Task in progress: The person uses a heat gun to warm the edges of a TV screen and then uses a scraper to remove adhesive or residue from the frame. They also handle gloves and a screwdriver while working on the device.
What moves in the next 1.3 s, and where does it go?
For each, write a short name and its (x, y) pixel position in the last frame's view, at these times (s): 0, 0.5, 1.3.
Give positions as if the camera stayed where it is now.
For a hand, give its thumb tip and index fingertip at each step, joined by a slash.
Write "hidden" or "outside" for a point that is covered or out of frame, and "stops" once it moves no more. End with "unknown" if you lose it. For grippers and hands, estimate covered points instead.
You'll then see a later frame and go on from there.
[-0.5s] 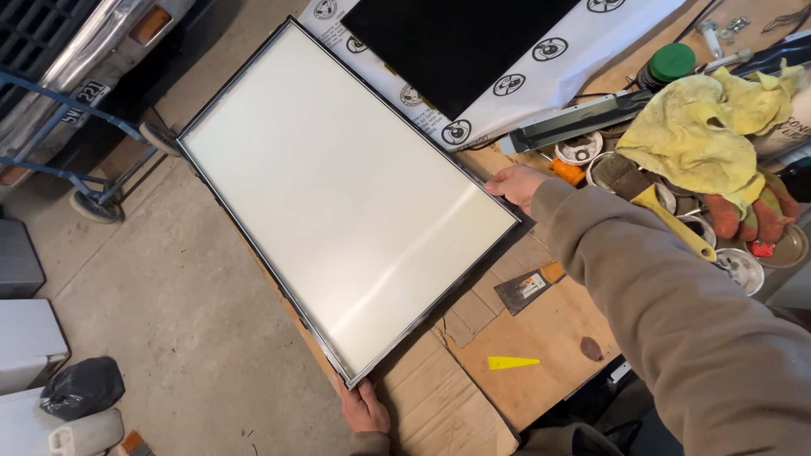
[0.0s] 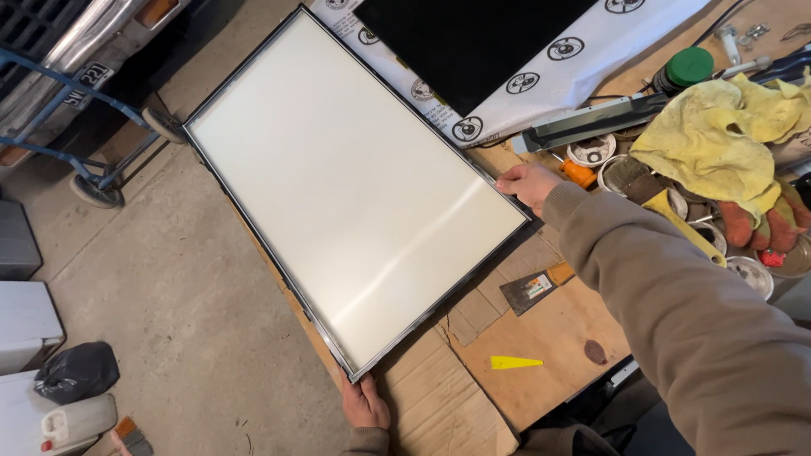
right hand: (495, 184)/(495, 183) (492, 184)/(496, 183) (513, 203)/(512, 199)

